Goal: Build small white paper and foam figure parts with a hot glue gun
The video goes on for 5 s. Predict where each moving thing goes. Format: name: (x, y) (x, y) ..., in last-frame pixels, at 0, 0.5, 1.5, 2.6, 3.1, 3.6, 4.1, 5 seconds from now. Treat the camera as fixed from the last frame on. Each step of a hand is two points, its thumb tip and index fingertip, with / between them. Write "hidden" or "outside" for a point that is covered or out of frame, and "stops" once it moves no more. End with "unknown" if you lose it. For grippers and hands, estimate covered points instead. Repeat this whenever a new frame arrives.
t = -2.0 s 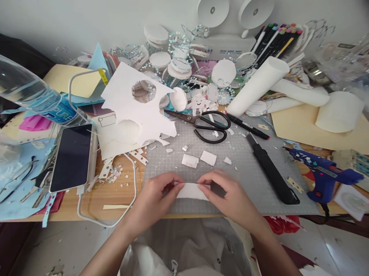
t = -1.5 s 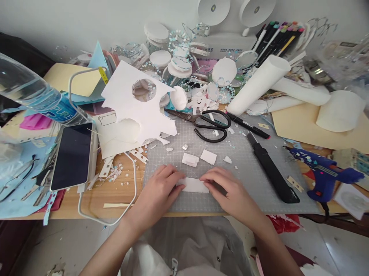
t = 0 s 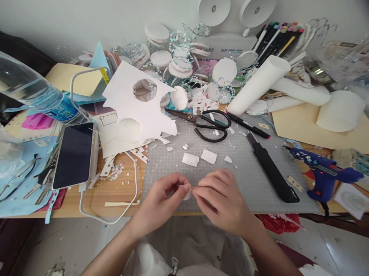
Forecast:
white paper strip (figure legs): (189, 192) (190, 189) (193, 192) (194, 193) (194, 203) (193, 195) (197, 190) (192, 189)
small white paper scrap: hidden hidden hidden (185, 187) (182, 184) (140, 149) (135, 154) (135, 154)
left hand: (189, 184)/(189, 192) (190, 189)/(193, 197) (188, 194)/(191, 201) (189, 189)/(186, 201) (190, 181)/(187, 196) (141, 154)/(141, 148) (183, 189)/(189, 172) (183, 184)/(190, 184)
right hand: (198, 190)/(194, 196) (195, 194)/(193, 193) (196, 193)/(195, 197) (195, 194)/(198, 202) (197, 199)/(193, 203) (190, 195)/(191, 195) (203, 190)/(194, 185) (200, 185)/(199, 189)

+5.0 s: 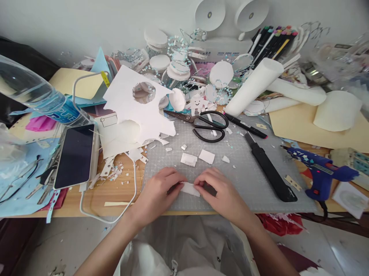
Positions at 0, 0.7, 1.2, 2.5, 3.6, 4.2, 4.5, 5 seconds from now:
white paper strip (figure legs): (190, 189) (189, 190) (186, 185) (184, 184) (186, 180) (186, 180) (187, 183) (188, 184)
black utility knife: (270, 169) (270, 169) (270, 169) (270, 169) (219, 233) (238, 213) (240, 203) (225, 205)
left hand: (181, 183)/(188, 184) (176, 187)/(185, 190) (174, 180)/(183, 176) (174, 205)/(188, 190) (207, 234)/(208, 218) (187, 201)/(198, 198) (177, 177)/(186, 173) (181, 177)/(185, 173)
right hand: (198, 184)/(197, 189) (203, 191)/(192, 193) (204, 193)/(198, 193) (257, 182)/(251, 174) (226, 240)/(216, 215) (230, 220)/(229, 190) (233, 204)/(237, 186) (215, 202)/(208, 192)

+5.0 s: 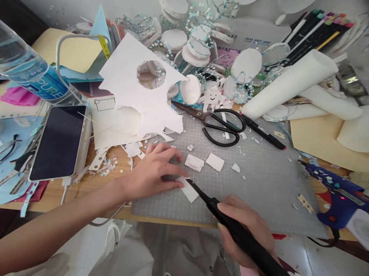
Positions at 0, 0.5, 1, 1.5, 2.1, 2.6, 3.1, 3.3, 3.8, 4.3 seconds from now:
white paper strip (figure legs): (189, 189) (189, 189) (191, 190) (190, 189) (190, 189) (190, 188) (189, 187) (189, 187) (189, 183) (180, 171)
black utility knife: (238, 230) (231, 233) (230, 238) (231, 240) (231, 244) (238, 250) (242, 255) (244, 256) (290, 247) (272, 189)
left hand: (184, 183)/(188, 178) (184, 184)/(188, 178) (184, 184)/(188, 179) (183, 185)/(188, 179) (184, 185)/(188, 179) (184, 185)/(187, 179) (184, 185)/(188, 179) (184, 185)/(188, 179) (183, 189)/(190, 178) (170, 185)/(176, 170)
right hand: (220, 219)/(216, 208) (214, 211)/(206, 214) (212, 214)/(203, 215) (214, 215)/(205, 217) (214, 222)/(202, 218) (221, 231)/(210, 228) (226, 233)/(226, 245) (229, 235)/(232, 251) (262, 228)/(261, 231) (275, 184)/(257, 165)

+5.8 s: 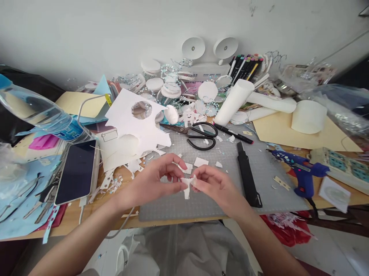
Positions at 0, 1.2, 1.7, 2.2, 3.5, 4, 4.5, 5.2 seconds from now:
white paper strip (figure legs): (187, 186) (188, 181) (189, 182) (189, 182) (193, 201) (181, 186) (188, 201) (187, 206)
blue hot glue gun: (301, 169) (301, 169) (301, 169) (301, 169) (301, 169) (315, 170) (268, 198) (237, 182)
small white foam rectangle: (187, 168) (189, 171) (188, 172) (189, 173) (189, 179) (180, 176) (180, 179) (186, 179)
left hand: (187, 187)/(185, 172) (188, 173)/(187, 171) (188, 176)/(187, 171) (188, 177)/(186, 172) (184, 186)/(178, 184) (173, 182)/(178, 178) (184, 216)/(188, 201) (188, 209)/(190, 186)
right hand: (193, 179)/(193, 179) (191, 176)/(193, 180) (193, 176)/(195, 182) (193, 177)/(201, 182) unknown

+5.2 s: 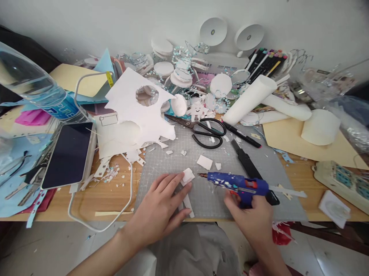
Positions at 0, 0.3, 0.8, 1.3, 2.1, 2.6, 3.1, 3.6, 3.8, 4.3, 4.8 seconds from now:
white paper strip (figure legs): (187, 204) (187, 204) (187, 204) (187, 204) (187, 204) (184, 204) (193, 202) (190, 198) (188, 193) (187, 188) (187, 186)
blue hot glue gun: (241, 186) (230, 183) (224, 184) (222, 186) (277, 190) (303, 174) stops
left hand: (187, 208)/(191, 184) (175, 204)/(184, 185) (174, 200)/(181, 184) (173, 199)/(181, 185) (171, 197)/(180, 182) (177, 195)/(180, 191) (182, 197)/(184, 201) (184, 197)/(184, 191) (181, 190)/(183, 187) (177, 183)/(181, 178) (175, 182)/(179, 177)
right hand: (228, 191)/(236, 198) (224, 190)/(228, 195) (222, 190)/(226, 194) (220, 192)/(222, 188) (253, 188)/(263, 191) (287, 182)/(300, 181) (265, 211)/(269, 204) (197, 195)/(199, 194) (195, 190)/(195, 189) (192, 181)/(193, 180) (191, 176)/(192, 176)

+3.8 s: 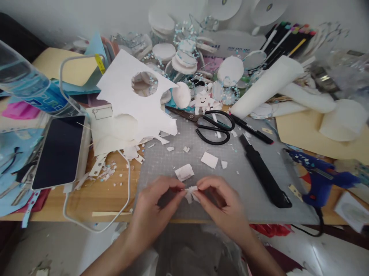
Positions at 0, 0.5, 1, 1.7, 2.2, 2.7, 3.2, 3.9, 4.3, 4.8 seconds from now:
white paper strip (figure legs): (191, 193) (189, 187) (189, 185) (191, 193) (195, 221) (195, 222) (197, 221) (197, 215) (196, 207) (191, 188)
left hand: (183, 192)/(185, 189) (179, 183)/(183, 179) (176, 182)/(181, 177) (184, 193)/(186, 185) (190, 212)/(192, 208) (187, 211)/(194, 210) (190, 218)/(197, 213) (192, 213)/(195, 211) (191, 204)/(192, 208) (181, 187)/(185, 187)
right hand: (198, 192)/(199, 192) (195, 181)/(196, 180) (194, 176)/(196, 176) (197, 188)/(202, 188) (198, 208)/(198, 209) (200, 211)/(201, 213) (200, 213)/(201, 214) (200, 211)/(196, 214) (200, 203)/(199, 206) (198, 181)/(198, 184)

